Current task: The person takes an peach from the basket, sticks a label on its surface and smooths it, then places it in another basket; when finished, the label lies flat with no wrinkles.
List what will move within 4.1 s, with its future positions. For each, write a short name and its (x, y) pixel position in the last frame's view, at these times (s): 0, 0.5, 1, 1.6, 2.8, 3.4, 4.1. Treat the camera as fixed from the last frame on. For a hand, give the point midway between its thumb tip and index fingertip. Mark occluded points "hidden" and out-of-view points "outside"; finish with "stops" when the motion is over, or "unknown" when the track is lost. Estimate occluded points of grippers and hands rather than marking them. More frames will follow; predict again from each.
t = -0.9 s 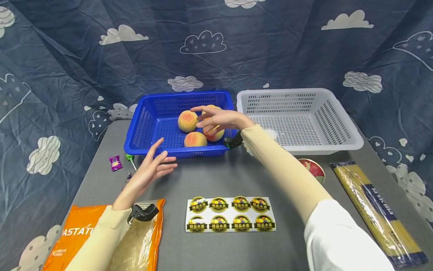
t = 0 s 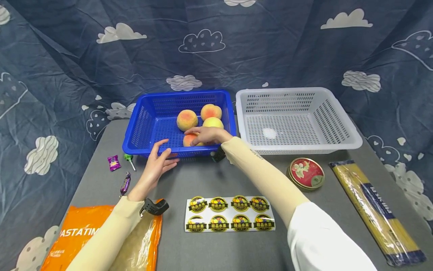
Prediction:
yellow-red peach: (194, 140) (193, 134) (212, 130) (233, 175) (216, 177) (223, 177) (229, 175)
right hand: (194, 139) (197, 129) (222, 120) (242, 170) (227, 179) (228, 176) (235, 177)

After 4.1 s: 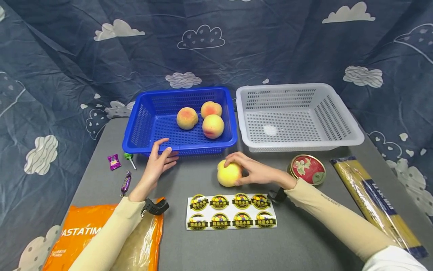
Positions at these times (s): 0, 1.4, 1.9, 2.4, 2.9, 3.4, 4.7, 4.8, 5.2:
black and gold fruit sticker: (260, 202) (260, 202) (258, 198) (260, 202) (247, 175) (235, 169) stops
left hand: (175, 143) (246, 221) (241, 213) (242, 215) (244, 213) (238, 177) (236, 168) stops
right hand: (235, 175) (261, 205) (261, 199) (263, 194) (250, 168) (238, 160) (241, 168) (243, 168) (243, 165)

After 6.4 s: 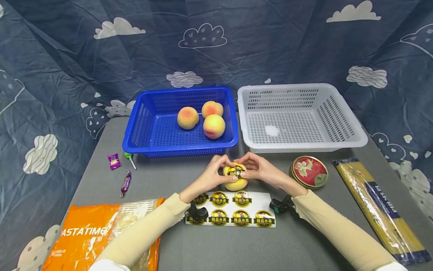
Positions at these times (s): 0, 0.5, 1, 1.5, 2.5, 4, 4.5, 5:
yellow-red peach: (235, 177) (236, 178) (237, 178) (236, 179) (236, 178) (273, 128) (265, 136) (262, 135)
black and gold fruit sticker: (235, 172) (236, 173) (237, 174) (237, 173) (235, 174) (276, 121) (270, 134) (263, 133)
left hand: (241, 173) (238, 169) (239, 167) (238, 169) (239, 170) (284, 126) (276, 132) (262, 113)
right hand: (246, 168) (247, 167) (247, 164) (243, 172) (246, 167) (344, 144) stops

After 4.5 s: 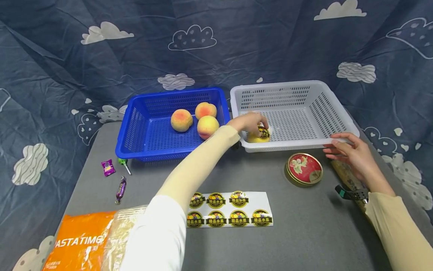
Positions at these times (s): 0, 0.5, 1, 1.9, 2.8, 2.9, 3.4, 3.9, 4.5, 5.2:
yellow-red peach: (208, 127) (208, 127) (208, 127) (208, 127) (200, 132) (200, 132) (197, 128) (206, 114) (228, 151) (230, 169)
left hand: (269, 131) (254, 113) (193, 145) (172, 141) stops
right hand: (336, 139) (338, 139) (317, 110) (206, 106) (204, 131) (204, 131) (199, 126) (209, 105) (233, 146) (234, 163)

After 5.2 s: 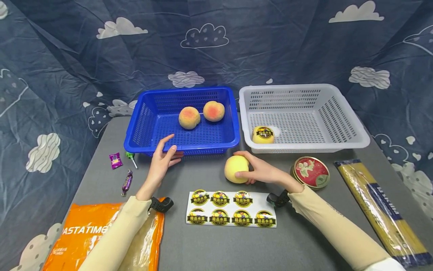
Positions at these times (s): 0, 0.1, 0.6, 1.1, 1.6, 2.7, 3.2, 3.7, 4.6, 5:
black and gold fruit sticker: (243, 199) (243, 199) (243, 199) (243, 199) (242, 201) (246, 208) (242, 172) (238, 170) stops
left hand: (182, 140) (182, 141) (191, 147) (233, 215) (235, 218) (234, 214) (238, 204) (242, 169) stops
right hand: (241, 163) (242, 164) (252, 169) (251, 195) (250, 199) (250, 201) (247, 168) (244, 161) (249, 169) (248, 168)

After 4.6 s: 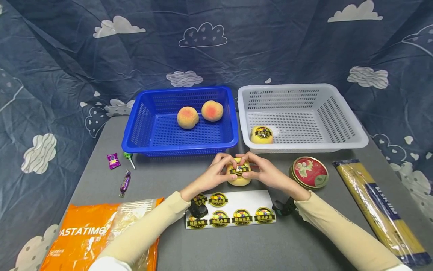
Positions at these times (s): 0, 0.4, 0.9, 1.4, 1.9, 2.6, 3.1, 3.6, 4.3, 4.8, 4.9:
yellow-red peach: (239, 172) (239, 172) (240, 173) (240, 174) (240, 174) (240, 174) (240, 175) (240, 176) (240, 176) (257, 167) (267, 157)
black and gold fruit sticker: (239, 170) (239, 169) (240, 171) (240, 172) (242, 171) (241, 171) (242, 173) (241, 174) (241, 173) (256, 166) (268, 155)
left hand: (242, 172) (242, 171) (241, 172) (242, 171) (243, 168) (245, 173) (243, 170) (243, 169) (250, 169) (266, 166) (276, 156)
right hand: (247, 169) (247, 168) (250, 167) (252, 165) (251, 171) (251, 172) (253, 171) (252, 169) (271, 159) (341, 141) (342, 142)

